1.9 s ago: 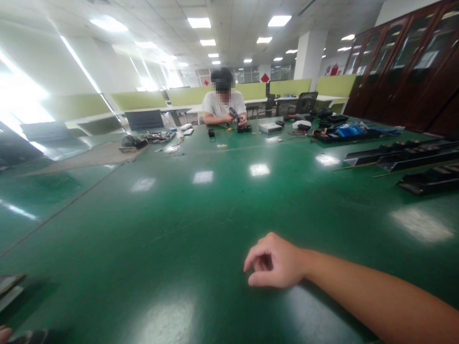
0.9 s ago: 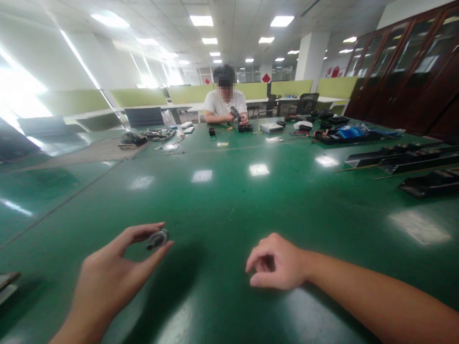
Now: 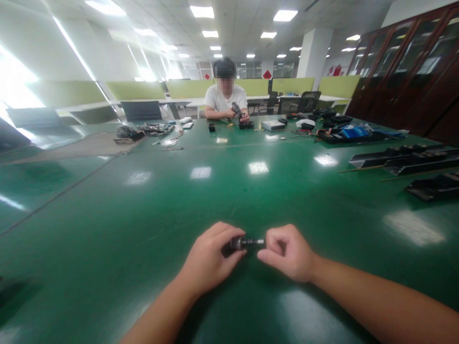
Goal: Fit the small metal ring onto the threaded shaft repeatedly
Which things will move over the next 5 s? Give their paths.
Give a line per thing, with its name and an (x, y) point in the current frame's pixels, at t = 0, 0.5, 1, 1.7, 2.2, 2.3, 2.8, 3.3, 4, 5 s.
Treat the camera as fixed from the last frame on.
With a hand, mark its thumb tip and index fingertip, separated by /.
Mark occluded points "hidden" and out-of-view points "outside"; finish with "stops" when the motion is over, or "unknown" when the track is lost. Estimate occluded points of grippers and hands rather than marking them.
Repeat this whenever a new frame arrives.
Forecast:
dark metal shaft with silver ring: (241, 244) (244, 243) (245, 243) (248, 248) (248, 249) (249, 249) (249, 248) (248, 248) (246, 246) (243, 243)
left hand: (240, 248)/(246, 238) (243, 250)/(247, 231) (244, 248)/(247, 240) (247, 252)/(251, 244) (246, 252)/(251, 246) (246, 252)/(250, 247) (246, 252)/(250, 246) (245, 252)/(250, 246) (244, 250)/(249, 243) (242, 248)/(244, 240)
right hand: (258, 254)/(282, 256) (260, 251)/(252, 238) (255, 250)/(250, 245) (254, 251)/(252, 248) (254, 252)/(253, 249) (254, 252)/(252, 249) (255, 252)/(253, 250) (256, 254)/(253, 250) (255, 252)/(254, 248) (257, 249)/(258, 246)

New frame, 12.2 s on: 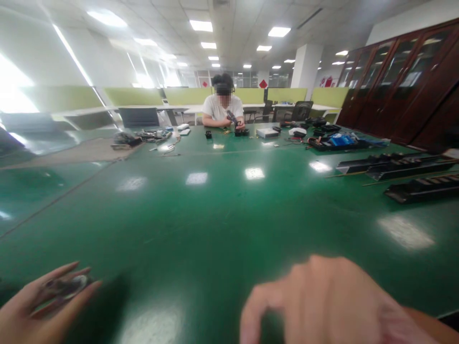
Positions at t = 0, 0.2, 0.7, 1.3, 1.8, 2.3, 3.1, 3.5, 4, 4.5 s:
dark metal shaft with silver ring: hidden hidden (237, 236) (236, 245) (238, 248) (237, 245) (232, 240) (236, 240) (238, 247) (239, 248)
right hand: outside (250, 285)/(266, 283) (247, 244)/(253, 241) (246, 258)/(244, 247) (248, 258)/(244, 251) (249, 255)/(243, 245) (247, 263)/(232, 233) (250, 254)/(238, 236) (250, 254)/(241, 243) (247, 253)/(242, 250)

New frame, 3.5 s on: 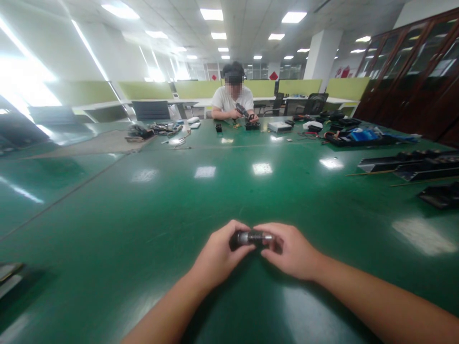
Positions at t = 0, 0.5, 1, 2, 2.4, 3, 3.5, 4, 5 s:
dark metal shaft with silver ring: (250, 238) (253, 246) (255, 247) (254, 248) (253, 247) (251, 246) (250, 244) (249, 242) (244, 238)
left hand: (250, 246)/(249, 235) (254, 255)/(254, 245) (257, 259)/(256, 245) (257, 259)/(255, 246) (255, 257)/(254, 244) (253, 254)/(252, 242) (251, 252)/(251, 240) (249, 250)/(249, 239) (243, 245)/(244, 235)
right hand: (266, 254)/(253, 234) (266, 254)/(257, 242) (263, 253)/(258, 249) (263, 253)/(260, 253) (263, 251)/(261, 253) (262, 251)/(262, 250) (262, 248)/(262, 248) (262, 247)/(262, 247) (263, 244)/(263, 243)

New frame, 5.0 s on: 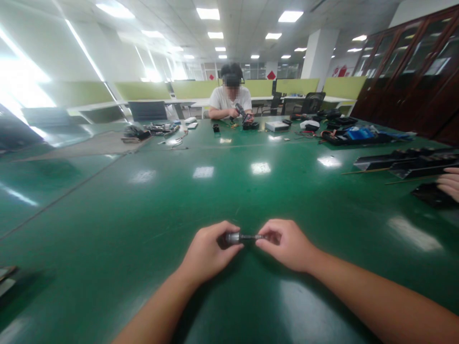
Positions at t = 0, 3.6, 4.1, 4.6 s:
dark metal shaft with silver ring: (240, 238) outside (109, 286) (148, 251)
right hand: (259, 243)/(259, 243) (252, 276)/(254, 271) (252, 277)/(254, 271) (253, 273)/(256, 269)

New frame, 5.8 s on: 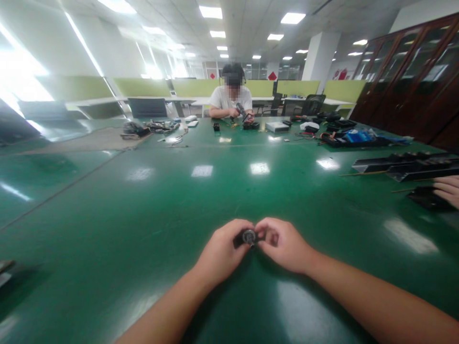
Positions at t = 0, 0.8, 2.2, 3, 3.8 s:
dark metal shaft with silver ring: (248, 237) (247, 234) (247, 224) (247, 226) (251, 233)
left hand: (249, 242)/(256, 232) (253, 242)/(254, 226) (249, 231)/(253, 219) (250, 234)/(249, 212) (248, 238)/(251, 228)
right hand: (263, 245)/(255, 236) (263, 243)/(254, 233) (260, 248)/(249, 230) (258, 249)/(248, 229) (259, 249)/(253, 228)

